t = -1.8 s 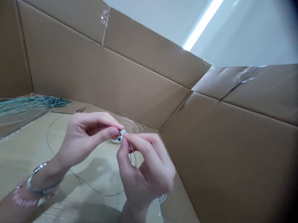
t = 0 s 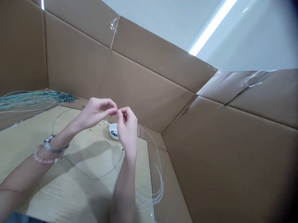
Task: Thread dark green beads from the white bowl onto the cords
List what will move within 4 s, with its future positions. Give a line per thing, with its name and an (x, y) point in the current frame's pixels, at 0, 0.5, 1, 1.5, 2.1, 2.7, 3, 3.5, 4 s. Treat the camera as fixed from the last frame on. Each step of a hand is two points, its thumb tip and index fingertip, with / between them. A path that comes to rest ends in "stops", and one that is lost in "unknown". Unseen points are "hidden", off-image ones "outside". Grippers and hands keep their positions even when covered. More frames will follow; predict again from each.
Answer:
thin pale green cord: (81, 172) (89, 170) (80, 176) (72, 173) (61, 173) (77, 174) (83, 169) (79, 159) (76, 163)
dark green bead: (123, 149) (132, 147) (133, 159) (128, 159) (115, 158) hidden hidden hidden hidden
dark green bead: hidden hidden hidden hidden hidden (117, 119) (117, 118) (110, 120) (110, 121)
left hand: (117, 110)/(115, 111) (97, 125)/(92, 125) (94, 131)/(93, 130) (92, 128)/(91, 127) (97, 125)/(95, 126) (118, 118)/(118, 116) (117, 118)/(119, 117) (111, 118)/(108, 120) (110, 117)/(106, 120)
right hand: (118, 109)/(116, 115) (136, 110)/(133, 113) (139, 118)/(136, 115) (137, 118)/(134, 115) (117, 116)/(114, 114) (124, 124)/(122, 124) (120, 125)/(117, 126) (113, 123)/(111, 125) (115, 120)/(111, 123)

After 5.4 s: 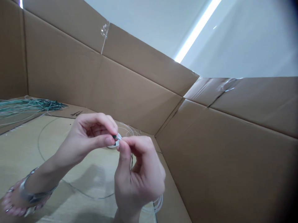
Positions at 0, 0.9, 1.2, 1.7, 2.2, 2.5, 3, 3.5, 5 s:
dark green bead: (115, 138) (115, 136) (116, 138) (112, 137) (115, 134) (114, 132) (114, 133) (115, 134) (120, 163)
left hand: (117, 139)/(114, 134) (117, 139)/(115, 136) (116, 138)/(115, 138) (112, 137)/(112, 137) (116, 133)/(115, 136) (112, 131)/(113, 133) (112, 133)/(112, 132) (113, 134)/(111, 132) (114, 124)/(113, 128)
right hand: (123, 142)/(119, 146) (126, 140)/(120, 145) (124, 140)/(120, 146) (119, 139)/(114, 146) (118, 138)/(115, 140) (124, 136)/(120, 137) (122, 138)/(118, 140) (123, 137)/(117, 139) (116, 129)/(113, 131)

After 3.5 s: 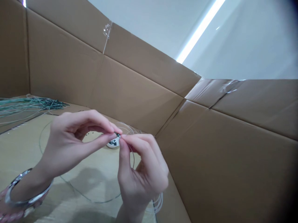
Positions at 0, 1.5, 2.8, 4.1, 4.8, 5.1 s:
thin pale green cord: (83, 196) (79, 193) (75, 194) (68, 201) (72, 202) (73, 202)
dark green bead: hidden (120, 181) (124, 175) (111, 195) (113, 200) (114, 199)
dark green bead: (118, 135) (122, 164) (127, 167) hidden (119, 195) (119, 195)
dark green bead: hidden hidden hidden (108, 129) (114, 134) (115, 135)
left hand: (115, 136)/(114, 134) (116, 125)/(115, 128) (92, 133)/(90, 132) (111, 130)/(108, 128) (121, 136)/(113, 127) (120, 138)/(113, 129)
right hand: (125, 139)/(120, 141) (118, 129)/(115, 131) (127, 124)/(124, 123) (121, 139)/(121, 138) (127, 145)/(128, 147) (127, 143)/(127, 144)

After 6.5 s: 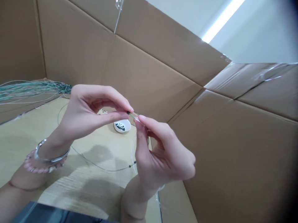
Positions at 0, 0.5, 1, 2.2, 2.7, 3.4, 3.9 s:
dark green bead: (130, 166) (126, 164) (125, 164) (131, 168) (131, 169) (130, 160) (123, 156)
dark green bead: (135, 163) (130, 161) (130, 160) hidden hidden hidden (125, 154)
dark green bead: (129, 113) (126, 112) (127, 113) (132, 114) (133, 114) (129, 136) (127, 148)
left hand: (131, 117)/(133, 109) (126, 115)/(129, 106) (130, 115)/(128, 107) (134, 117)/(135, 102) (133, 114)/(132, 111) (125, 105)/(123, 111) (127, 105)/(125, 108)
right hand: (140, 120)/(138, 121) (136, 119)/(134, 120) (139, 119)/(138, 118) (143, 117)/(137, 117) (138, 117)/(134, 116) (134, 124)/(132, 125) (126, 110)/(124, 114)

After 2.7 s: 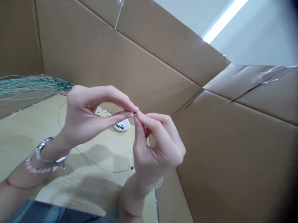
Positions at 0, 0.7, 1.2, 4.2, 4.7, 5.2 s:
thin pale green cord: (93, 163) (90, 162) (87, 164) hidden hidden hidden
dark green bead: (132, 168) (130, 159) (123, 155) hidden hidden hidden
dark green bead: (134, 113) (129, 136) (127, 147) hidden hidden hidden
left hand: (134, 113)/(134, 110) (126, 104)/(124, 110) (127, 104)/(125, 107) unknown
right hand: (139, 116)/(136, 115) (134, 123)/(133, 124) (127, 109)/(124, 113) unknown

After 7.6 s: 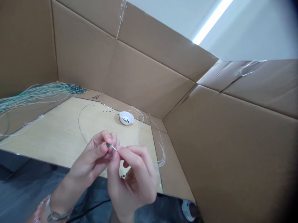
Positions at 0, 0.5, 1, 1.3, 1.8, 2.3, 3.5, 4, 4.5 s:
thin pale green cord: (85, 140) (82, 134) (82, 133) (102, 169) (103, 169) (103, 168) (103, 169) (107, 169) (99, 154)
dark green bead: (122, 177) (122, 176) (121, 180) hidden hidden hidden hidden hidden (119, 150)
dark green bead: (124, 176) (125, 175) (123, 178) hidden hidden hidden hidden hidden (121, 147)
dark green bead: hidden (128, 174) hidden hidden hidden hidden hidden hidden (125, 138)
dark green bead: (108, 145) (109, 147) (110, 152) (112, 151) (112, 151) (112, 151) (114, 150) hidden hidden
left hand: (109, 143)/(108, 146) (111, 147)/(108, 147) (114, 154)/(113, 153) (110, 147)/(113, 151) (110, 147)/(112, 151) (110, 147)/(112, 150) (109, 151)/(110, 152) (111, 144)/(111, 146) (125, 112)/(124, 115)
right hand: (119, 151)/(114, 152) (119, 152)/(114, 154) (116, 156)/(113, 158) (119, 158)/(117, 154) (120, 156)/(115, 154) (119, 155)/(115, 153) (118, 156)/(114, 153) (121, 153)/(118, 154) (125, 116)/(123, 116)

